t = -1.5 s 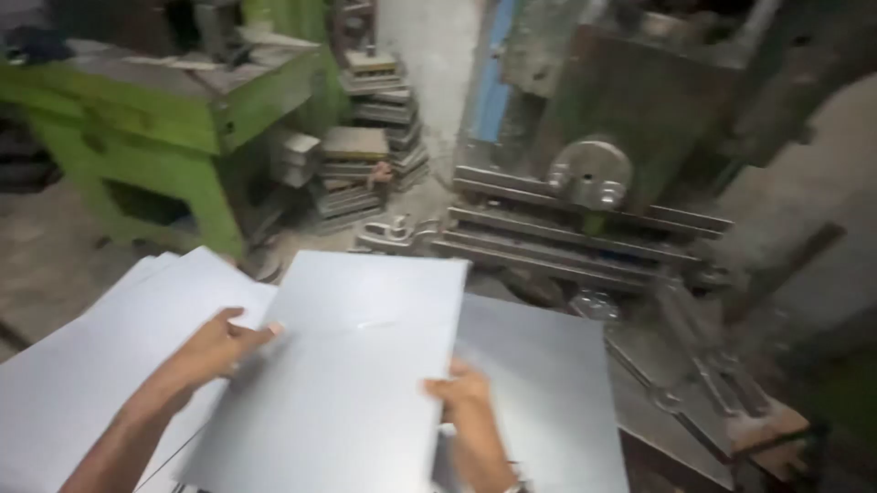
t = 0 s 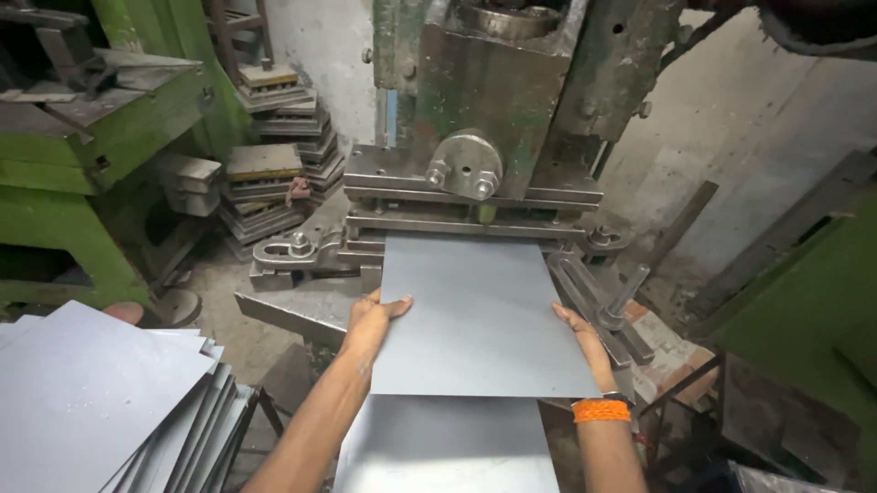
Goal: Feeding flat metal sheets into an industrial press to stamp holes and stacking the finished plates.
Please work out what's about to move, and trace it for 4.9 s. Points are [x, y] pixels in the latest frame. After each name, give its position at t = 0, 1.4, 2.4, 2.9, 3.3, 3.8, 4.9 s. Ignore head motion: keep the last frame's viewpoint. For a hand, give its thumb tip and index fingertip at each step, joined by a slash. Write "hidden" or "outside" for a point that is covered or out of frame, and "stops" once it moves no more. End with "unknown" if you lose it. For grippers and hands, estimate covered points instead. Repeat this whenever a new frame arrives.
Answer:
flat grey metal sheet: [476, 315] [412, 443] [480, 329] [478, 327] [477, 322] [414, 363] outside
flat grey metal sheet: [75, 397] [75, 397] [75, 397] [75, 397] [75, 397] [75, 397] outside
left hand: [408, 308]/[401, 291] [320, 369]/[373, 355] [410, 300]/[400, 289] [414, 300]/[401, 289] [419, 295]/[406, 284] [396, 326]/[394, 322] [42, 384]/outside
right hand: [563, 305]/[558, 300] [397, 390]/[393, 314] [565, 316]/[559, 317] [563, 317]/[555, 322] [569, 308]/[564, 308] [548, 353]/[552, 338] [207, 459]/[204, 452]

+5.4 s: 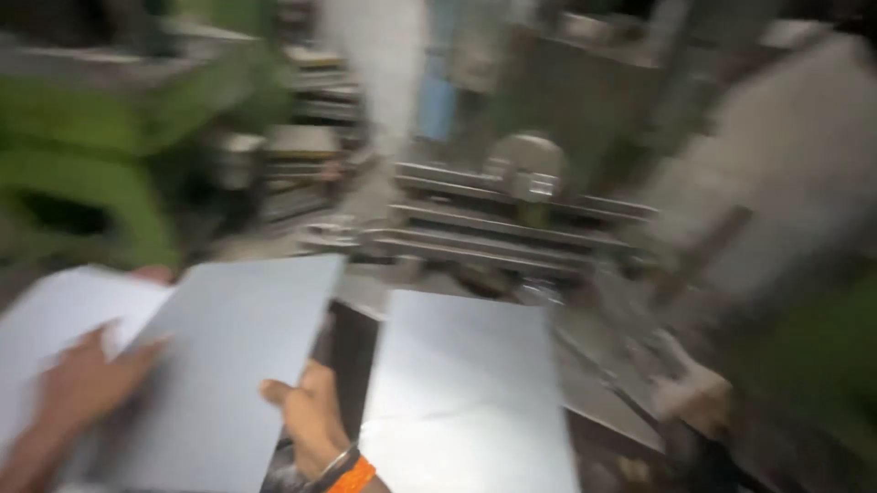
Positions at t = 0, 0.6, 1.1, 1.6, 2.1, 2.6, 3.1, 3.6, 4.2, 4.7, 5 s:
flat grey metal sheet: [219, 377] [467, 389] [523, 325] [516, 315] [517, 322] [513, 359] [496, 415] [521, 320] stops
left hand: [163, 351]/[113, 332] [371, 387]/[362, 366] [449, 307]/[446, 302] [450, 300]/[442, 291] [450, 302]/[436, 290] [387, 321]/[429, 330] [417, 406]/[432, 388] [443, 312]/[425, 300] [462, 297]/[445, 283] stops
right hand: [275, 393]/[276, 377] [539, 432]/[553, 418] [601, 346]/[586, 341] [599, 338]/[591, 330] [603, 337]/[595, 328] [586, 375]/[600, 358] [484, 397]/[491, 327] [607, 348]/[600, 339] [610, 325]/[601, 324] stops

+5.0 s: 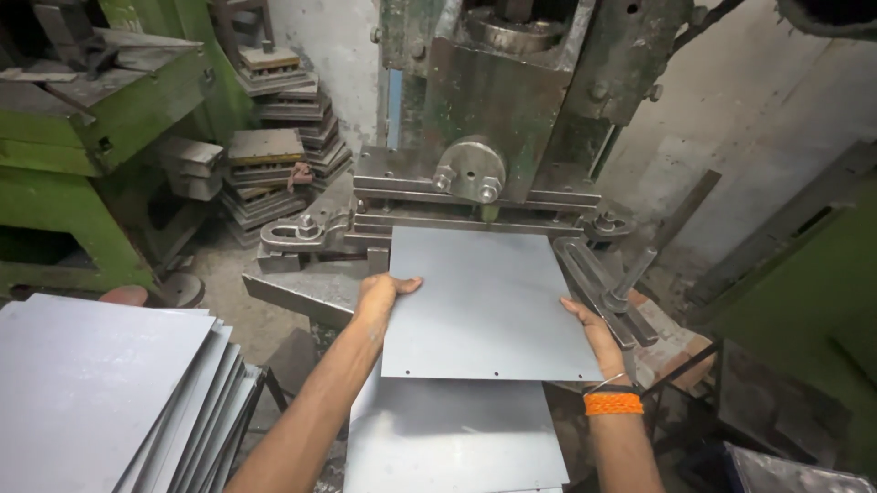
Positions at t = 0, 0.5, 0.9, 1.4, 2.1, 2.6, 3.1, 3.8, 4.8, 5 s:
flat grey metal sheet: [482, 301] [473, 344] [433, 367] stops
flat grey metal sheet: [85, 390] [85, 390] [85, 390] outside outside outside outside outside outside outside
left hand: [421, 288]/[408, 275] [302, 293]/[290, 286] [41, 383]/outside [89, 369]/[1, 356] [58, 289]/outside [143, 387]/[85, 374] [61, 358]/[40, 366] [130, 311]/[83, 295] [106, 333]/[59, 327] [102, 330]/[57, 326]
right hand: [573, 301]/[566, 302] [564, 358]/[558, 347] [460, 368]/[458, 353] [235, 459]/[235, 444] [189, 461]/[203, 481] [214, 450]/[212, 445] [208, 446]/[211, 449] [193, 441]/[219, 424] [149, 442]/[167, 393] [137, 453]/[163, 392]

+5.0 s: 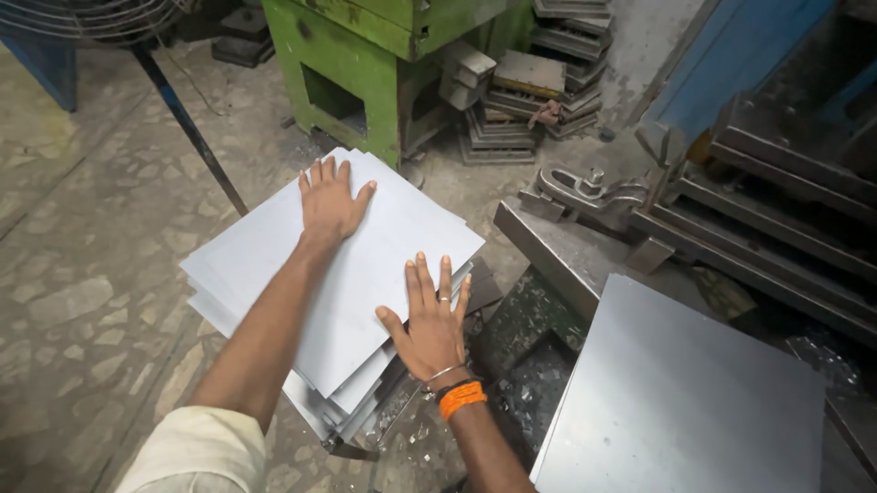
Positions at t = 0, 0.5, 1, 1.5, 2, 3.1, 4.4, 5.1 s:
flat grey metal sheet: [333, 271] [334, 262] [330, 260] [325, 254] [324, 251] [304, 240] [324, 250] [322, 248]
left hand: [375, 185]/[346, 165] [363, 162]/[348, 141] [340, 152]/[325, 149] [344, 140]/[328, 143] [346, 132]/[334, 136] [321, 148]/[270, 133] [347, 132]/[337, 136] [350, 123]/[324, 123]
right hand: [380, 309]/[409, 267] [374, 292]/[400, 251] [363, 276]/[384, 233] [353, 268]/[377, 223] [353, 268]/[377, 222] [351, 269]/[374, 224] [346, 252]/[367, 215] [348, 254]/[368, 216]

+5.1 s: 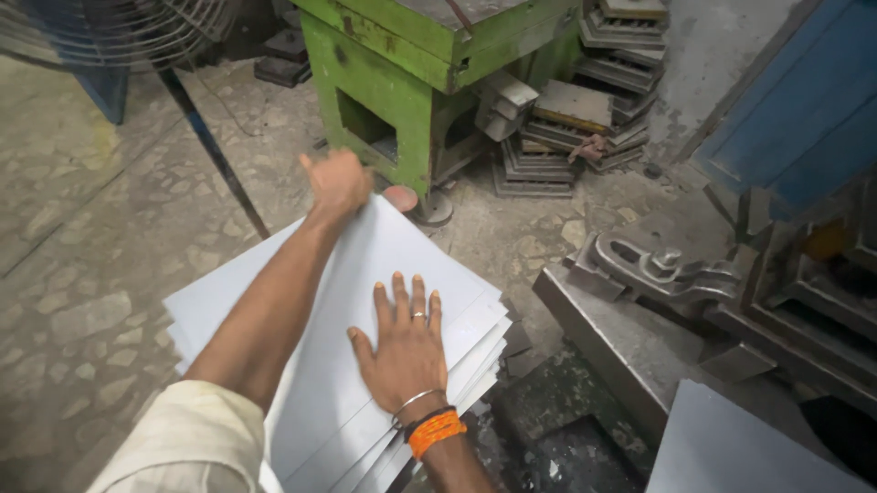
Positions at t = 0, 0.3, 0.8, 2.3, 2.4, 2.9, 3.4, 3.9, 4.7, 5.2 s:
flat grey metal sheet: [329, 318] [333, 329] [281, 341] [408, 395] [407, 393] [407, 391] [423, 379] [414, 381] [422, 389] [409, 389]
left hand: [377, 169]/[349, 168] [446, 117]/[390, 50] [403, 286]/[377, 239] [420, 283]/[398, 239] [422, 281]/[396, 243] [565, 385]/[562, 359] [566, 376]/[564, 372] [554, 381]/[555, 377] [564, 369]/[569, 368] [575, 341]/[571, 328]
right hand: [355, 332]/[384, 286] [376, 325]/[413, 280] [384, 333]/[417, 283] [539, 413]/[555, 380] [545, 398]/[553, 377] [480, 404]/[486, 384] [489, 403]/[492, 399] [486, 406]/[488, 390] [494, 404]/[510, 378] [528, 404]/[515, 395]

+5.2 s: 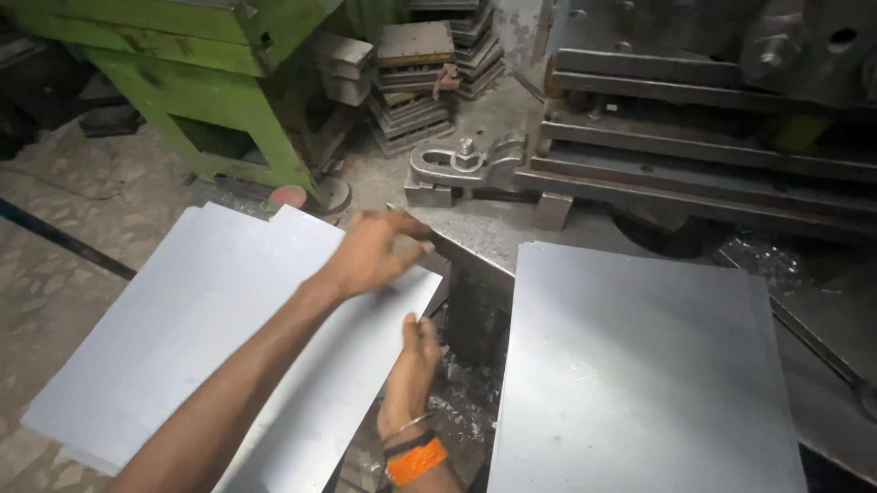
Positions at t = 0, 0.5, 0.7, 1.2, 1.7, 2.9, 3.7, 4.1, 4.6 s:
flat grey metal sheet: [281, 353] [289, 359] [289, 356] [286, 356] [286, 358] [292, 359] [290, 356] [292, 358] [207, 353]
left hand: [420, 249]/[421, 241] [294, 271]/[266, 238] [293, 273]/[265, 238] [294, 275]/[265, 241] [294, 274]/[265, 240] [294, 274]/[266, 241] [431, 298]/[426, 264] [440, 296]/[434, 275] [345, 255]/[330, 216]
right hand: [409, 320]/[400, 319] [446, 292]/[440, 285] [447, 290]/[442, 285] [447, 285]/[444, 282] [446, 284]/[443, 280] [445, 288]/[461, 268] [458, 288]/[484, 267] [459, 282]/[476, 268] [438, 295]/[454, 292]

